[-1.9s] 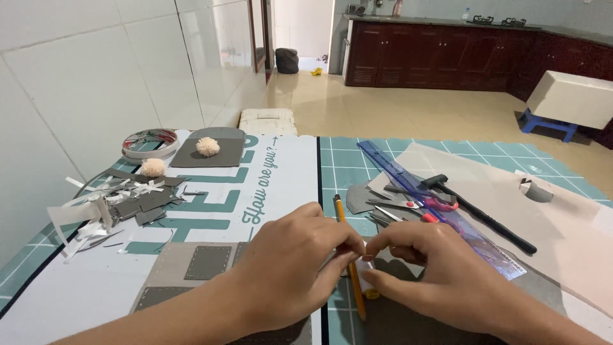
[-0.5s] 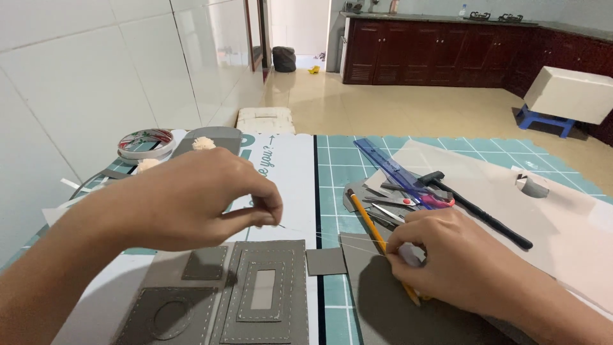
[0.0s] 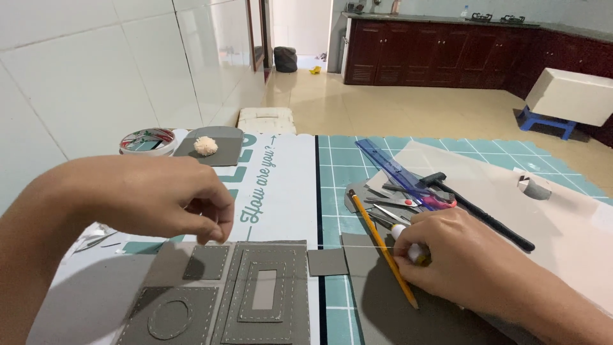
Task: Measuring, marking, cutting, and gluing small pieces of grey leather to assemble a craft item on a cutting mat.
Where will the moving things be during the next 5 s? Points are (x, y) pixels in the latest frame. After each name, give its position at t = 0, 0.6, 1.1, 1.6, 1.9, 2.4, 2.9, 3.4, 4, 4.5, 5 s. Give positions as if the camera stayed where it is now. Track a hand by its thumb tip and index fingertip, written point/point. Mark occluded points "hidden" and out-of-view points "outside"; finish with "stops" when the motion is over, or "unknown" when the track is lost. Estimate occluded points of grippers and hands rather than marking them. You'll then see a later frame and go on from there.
white thread spool with yellow ends: (409, 243) (423, 256) (424, 253) (412, 283) stops
orange-handled scissors: hidden hidden hidden (479, 268) (479, 268) (479, 268) (475, 266) (478, 267) (486, 327) (475, 316) (479, 272)
length of white thread: (311, 245) (297, 243) (288, 251) (340, 255) (372, 257) (369, 242) (361, 241) (357, 241) (357, 240) (353, 242) (351, 232)
sewing needle: (220, 241) (194, 233) hidden hidden hidden hidden hidden hidden hidden hidden hidden
left hand: (213, 230)/(210, 250) (181, 225)/(172, 243) (156, 247)/(153, 256) (355, 251)/(356, 221) (375, 260)/(364, 258) (367, 241)/(362, 248) (360, 239)/(355, 247) (355, 239)/(350, 246) (354, 239)/(350, 249) (351, 243)/(349, 248) (352, 231)/(349, 237)
right hand: (400, 262)/(402, 266) (402, 260)/(402, 268) (404, 258)/(397, 253) (423, 185)/(418, 151) (414, 204)/(412, 207) (473, 251)/(445, 233) (480, 267)/(458, 249) (481, 266)/(458, 242) (463, 302)/(446, 313) (458, 308)/(444, 325) (474, 271)/(455, 239)

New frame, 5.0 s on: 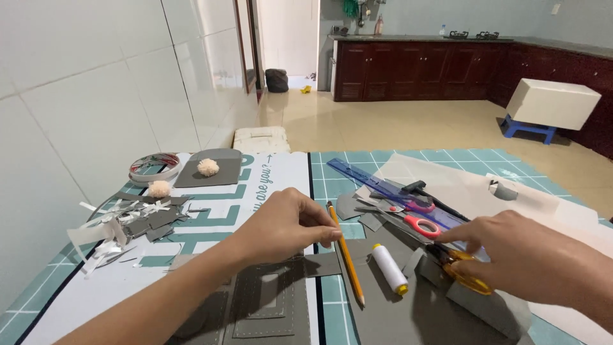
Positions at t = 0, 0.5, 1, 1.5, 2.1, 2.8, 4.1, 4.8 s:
orange-handled scissors: (448, 259) hidden hidden hidden hidden (421, 257) hidden hidden
length of white thread: (342, 234) (338, 211) (346, 205) (353, 209) (368, 205) (379, 202) (351, 202) (350, 215)
left hand: (343, 233)/(341, 239) (340, 207)/(339, 217) (345, 207)/(349, 211) (355, 212)/(359, 210) (363, 228)/(364, 230) (366, 231)/(371, 233) (349, 209)/(361, 207) (348, 219)/(367, 223)
right hand: (451, 262)/(435, 237) (352, 190)/(329, 221) (355, 195)/(332, 193) (358, 198)/(334, 201) (386, 177)/(376, 179) (400, 160)/(403, 171) (360, 201)/(345, 207) (358, 221)/(345, 217)

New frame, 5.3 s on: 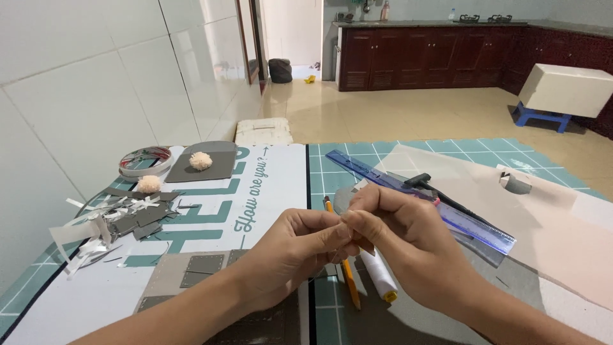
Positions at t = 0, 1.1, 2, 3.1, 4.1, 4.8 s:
length of white thread: (347, 220) (347, 232) (350, 212) (342, 207) (339, 204) (339, 219)
left hand: (346, 230)/(364, 233) (353, 234)/(361, 243) (349, 215)/(354, 211) (336, 212)/(341, 205) (329, 192)/(334, 194) (335, 212)/(337, 216)
right hand: (348, 213)/(349, 238) (347, 225)/(340, 239) (354, 210)/(352, 230) (351, 206)/(332, 209) (349, 213)/(344, 224) (346, 223)/(332, 232)

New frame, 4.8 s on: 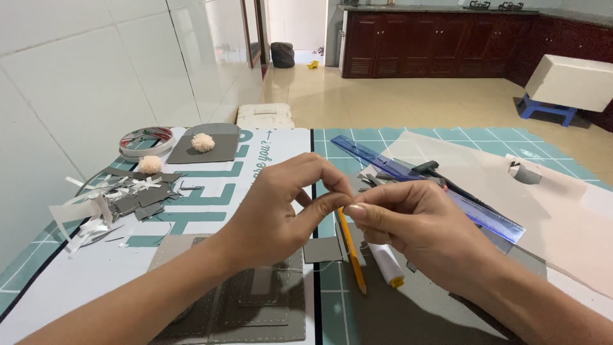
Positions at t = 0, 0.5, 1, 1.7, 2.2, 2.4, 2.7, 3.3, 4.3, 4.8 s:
length of white thread: (348, 204) (339, 195) (337, 153) (347, 150) (377, 169) (379, 171) (333, 168) (345, 183) (351, 187) (349, 187)
left hand: (345, 196)/(347, 200) (329, 170)/(327, 182) (272, 102)/(281, 123) (226, 90)/(222, 106) (252, 106)/(252, 124) (259, 115)/(268, 129) (314, 161)/(315, 172) (327, 186)/(331, 184) (347, 195)/(357, 195) (344, 194)/(346, 182)
right hand: (354, 209)/(340, 217) (351, 213)/(342, 223) (383, 183)/(389, 200) (466, 195)/(457, 204) (492, 218)/(497, 219) (506, 226)/(509, 222) (438, 173)/(420, 146) (366, 180)/(337, 178) (360, 192)/(348, 192) (358, 196)/(348, 193)

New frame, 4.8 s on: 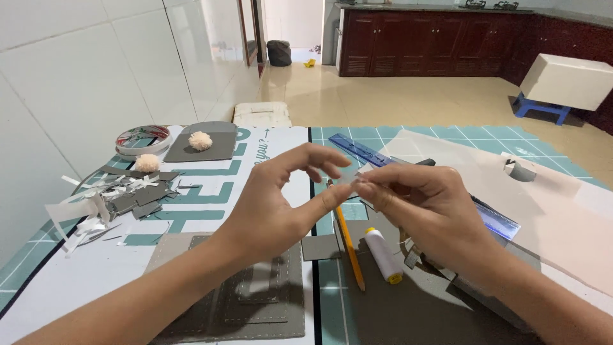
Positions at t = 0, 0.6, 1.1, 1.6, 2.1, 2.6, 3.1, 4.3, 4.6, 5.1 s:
length of white thread: (353, 181) (352, 187) (351, 188) (351, 193) (347, 186) (345, 190) (350, 191) (349, 186) (358, 178) (351, 185)
left hand: (349, 188)/(350, 176) (351, 194)/(346, 196) (338, 193)/(361, 178) (352, 205)/(359, 174) (341, 189)/(338, 185) (343, 194)/(340, 202) (344, 196)/(340, 201) (334, 172)/(335, 174) (321, 170)/(325, 158) (366, 210)/(375, 207)
right hand: (361, 190)/(351, 188) (361, 184)/(351, 194) (358, 192)/(348, 204) (354, 192)/(348, 205) (356, 187)/(349, 201) (353, 195)/(344, 195) (357, 196)/(356, 211) (363, 192)/(341, 196) (366, 184)/(344, 187) (357, 190)/(336, 190)

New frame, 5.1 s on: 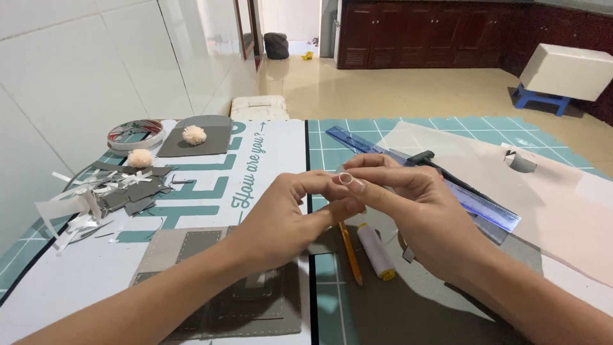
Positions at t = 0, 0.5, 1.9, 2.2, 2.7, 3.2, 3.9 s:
length of white thread: (346, 178) (353, 178) (359, 165) (349, 178) (342, 190) stops
left hand: (361, 204)/(370, 201) (358, 220)/(361, 224) (340, 179)/(335, 162) (339, 179)/(344, 176) (331, 171)/(324, 190) (336, 186)/(330, 187) (337, 191)/(333, 192)
right hand: (352, 184)/(331, 184) (353, 180)/(333, 177) (361, 168)/(344, 177) (349, 183)/(335, 195) (343, 197)/(325, 208) (340, 198)/(322, 200) (344, 193)/(329, 201)

